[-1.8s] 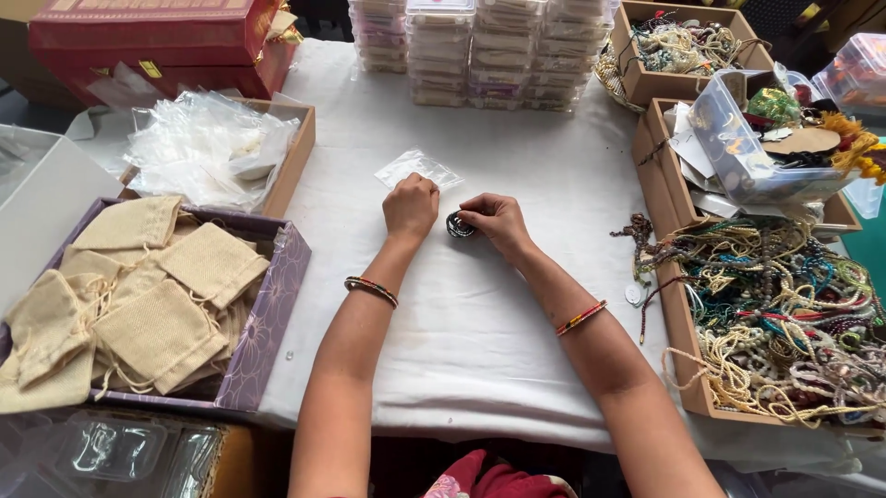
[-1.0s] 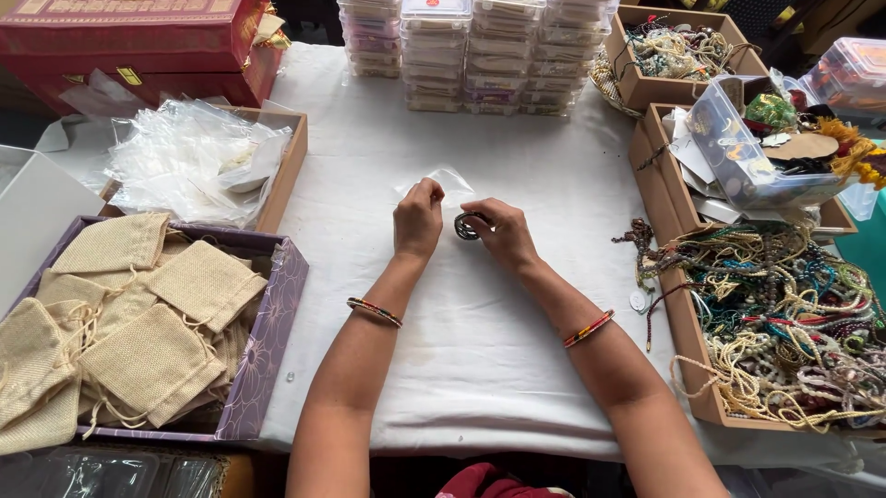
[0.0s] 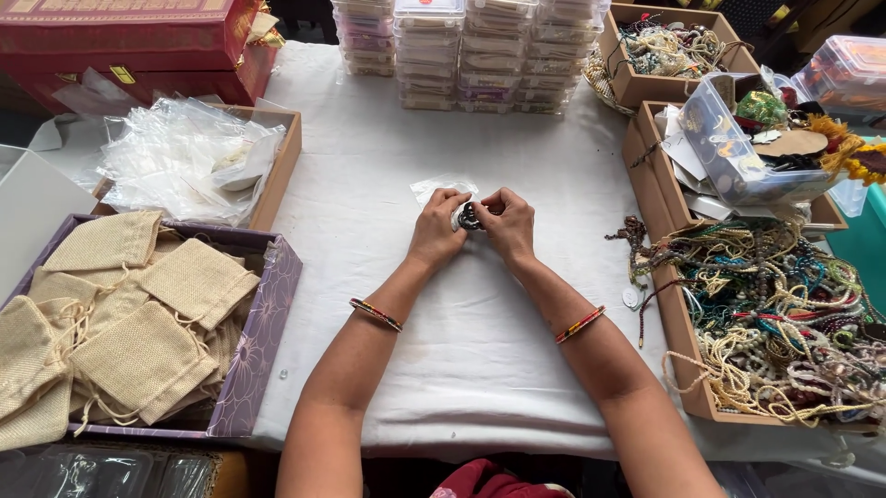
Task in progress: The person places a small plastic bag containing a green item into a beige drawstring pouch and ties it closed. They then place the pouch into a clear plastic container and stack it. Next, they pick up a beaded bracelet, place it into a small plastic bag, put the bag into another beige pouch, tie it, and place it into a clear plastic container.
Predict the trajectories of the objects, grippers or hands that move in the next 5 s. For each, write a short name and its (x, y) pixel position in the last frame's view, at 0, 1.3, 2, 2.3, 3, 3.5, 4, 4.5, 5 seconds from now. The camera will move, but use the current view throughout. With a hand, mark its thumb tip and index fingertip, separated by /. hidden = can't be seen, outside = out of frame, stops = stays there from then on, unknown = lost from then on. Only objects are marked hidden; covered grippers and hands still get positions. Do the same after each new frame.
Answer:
dark green beaded bracelet: (471, 216) hidden (477, 235) (473, 221) (469, 222) (460, 237) (458, 234) (465, 223) (464, 226)
small clear zip bag: (443, 195) (441, 189) (477, 214) (474, 209) (478, 198) (471, 220) (471, 214) (478, 201) (468, 215)
left hand: (462, 229)/(469, 196) (452, 217)/(471, 197) (459, 193)/(453, 182) (455, 188)/(455, 189) (465, 207)/(462, 205) (462, 203)/(467, 202) (466, 209)/(465, 198) (467, 211)/(468, 208) (460, 211)/(464, 206)
right hand: (474, 202)/(481, 206) (460, 229)/(455, 220) (484, 191)/(501, 170) (483, 193)/(485, 187) (483, 204)/(483, 198) (490, 193)/(484, 196) (480, 205)/(480, 198) (481, 204)/(481, 201) (478, 213)/(474, 206)

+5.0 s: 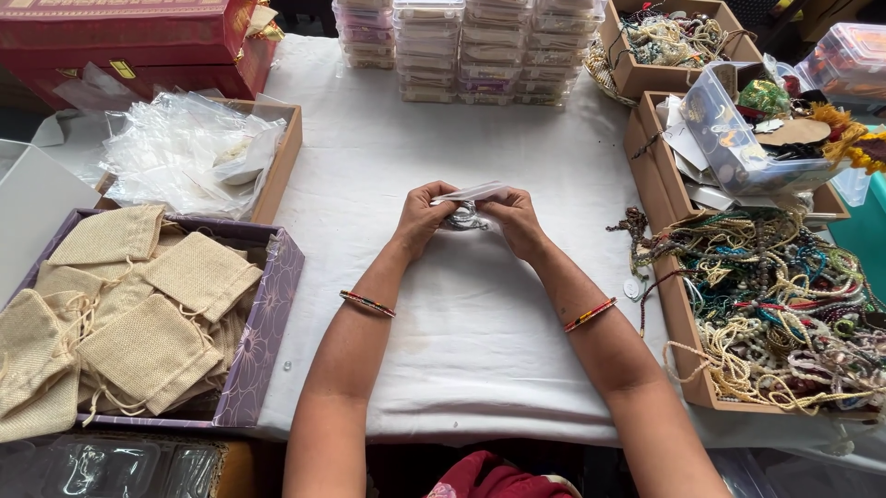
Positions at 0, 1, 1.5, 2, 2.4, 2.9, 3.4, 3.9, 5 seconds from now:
left hand: (460, 201)/(464, 196) (459, 196)/(460, 189) (465, 202)/(467, 197) (471, 212)/(468, 207) (470, 209)/(471, 201) (470, 211)/(473, 199) (458, 199)/(466, 189) (463, 193)/(458, 189) (143, 239)/(114, 213)
right hand: (478, 202)/(474, 196) (498, 175)/(493, 172) (473, 194)/(478, 197) (482, 187)/(471, 197) (490, 184)/(480, 187) (483, 193)/(480, 193) (487, 203)/(479, 195) (466, 208)/(465, 200) (460, 211)/(460, 192)

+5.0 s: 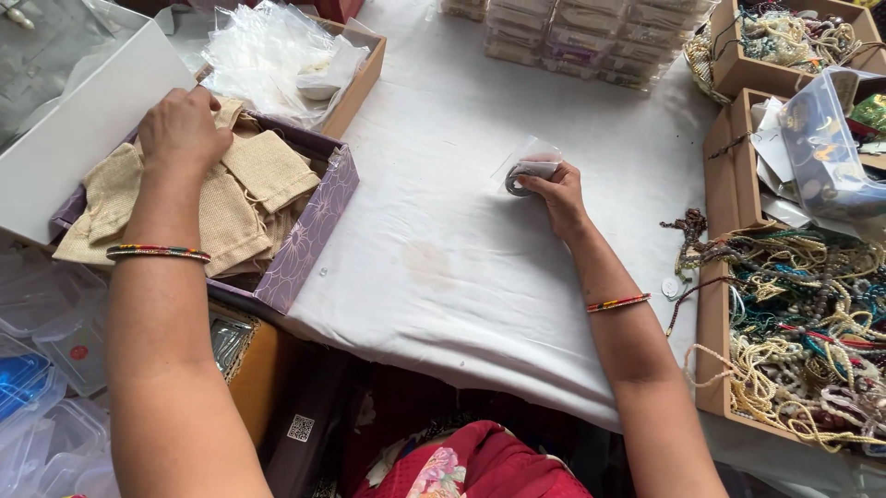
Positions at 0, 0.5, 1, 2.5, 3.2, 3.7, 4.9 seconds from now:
small clear zip bag: (527, 169) (534, 167) (544, 161) (519, 187) hidden hidden hidden
beige drawstring pouch: (216, 115) (403, 18) (479, 141) (496, 143) (493, 149) (486, 147) (481, 143)
left hand: (231, 137)/(212, 108) (390, 30)/(388, 18) (503, 166)/(509, 150) (505, 180)/(528, 164) (488, 180)/(486, 158) (485, 175)/(484, 156) (486, 173)/(487, 157)
right hand: (521, 178)/(526, 159) (527, 170)/(544, 144) (539, 161)/(555, 147) (525, 186)/(519, 179) (500, 180)/(511, 182) (503, 187)/(493, 173) (497, 192)/(492, 175)

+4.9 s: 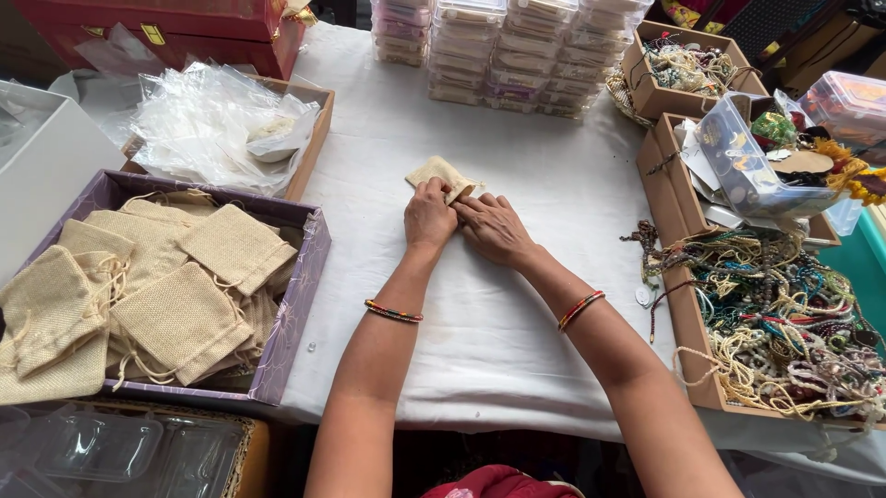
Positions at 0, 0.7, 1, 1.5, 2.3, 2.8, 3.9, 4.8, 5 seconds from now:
beige drawstring pouch: (440, 180) (428, 171) (439, 177) (449, 183) (483, 200) stops
left hand: (446, 206)/(445, 191) (432, 193)/(434, 186) (431, 191)/(443, 192) (441, 197)/(446, 193) (466, 220)/(468, 203) (459, 213)/(460, 208) (486, 231)/(489, 198) (486, 226)/(486, 221) (484, 243)/(485, 228)
right hand: (462, 223)/(454, 208) (439, 212)/(446, 211) (451, 226)/(450, 212) (456, 226)/(459, 216) (503, 213)/(504, 204) (506, 219)/(495, 203) (490, 230)/(492, 223) (502, 241)/(491, 223) (508, 241)/(494, 221)

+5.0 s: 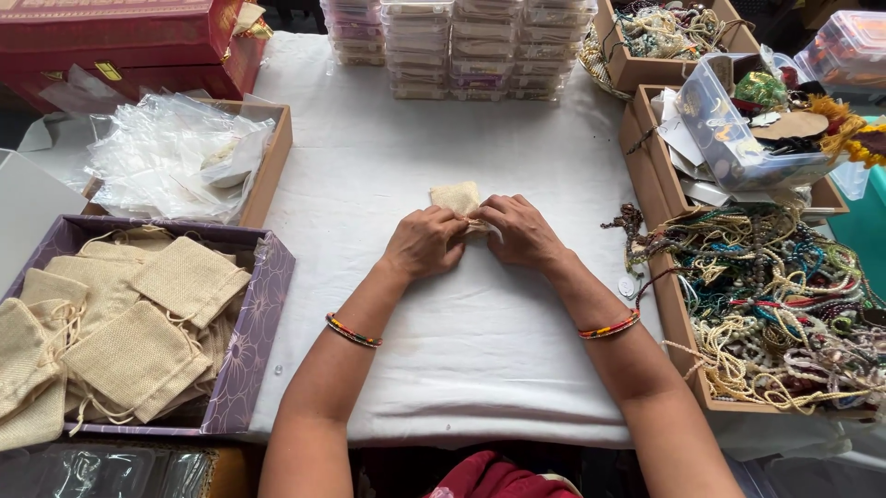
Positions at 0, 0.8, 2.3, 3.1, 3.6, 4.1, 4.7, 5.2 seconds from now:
left hand: (463, 241)/(463, 226) (464, 229)/(464, 221) (456, 226)/(462, 216) stops
right hand: (489, 237)/(472, 217) (477, 237)/(474, 222) (469, 233)/(470, 217) stops

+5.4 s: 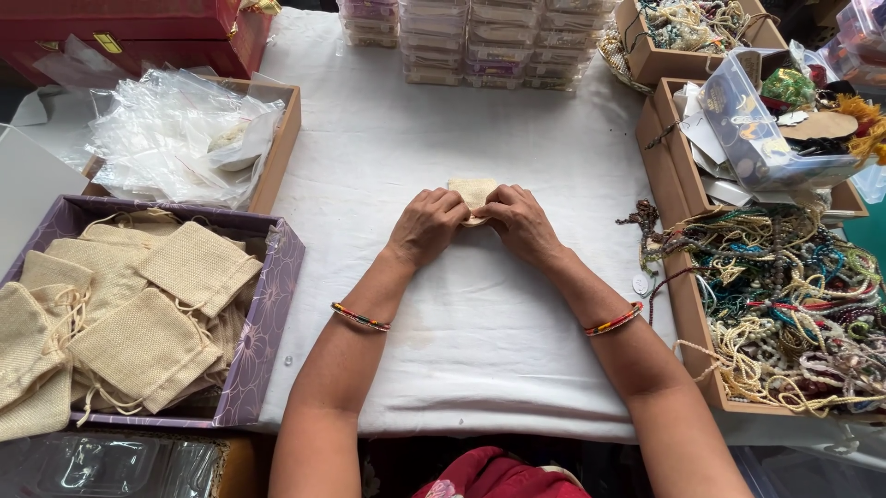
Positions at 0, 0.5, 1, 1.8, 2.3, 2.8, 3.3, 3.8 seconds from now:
beige drawstring pouch: (472, 198) (474, 211) (473, 209) (471, 208) (467, 209) (471, 214) (467, 217) (458, 216)
left hand: (462, 212)/(459, 215) (466, 208)/(461, 207) (465, 211)/(463, 186) (479, 224)/(473, 203) (480, 222)/(470, 214) (481, 217)/(465, 199) (474, 210)/(468, 204) (453, 190)/(455, 200)
right hand: (482, 221)/(476, 213) (484, 217)/(480, 209) (481, 214)/(493, 198) (477, 212)/(481, 190) (476, 221)/(483, 215) (478, 211)/(487, 204) (482, 210)/(490, 197) (461, 233)/(459, 203)

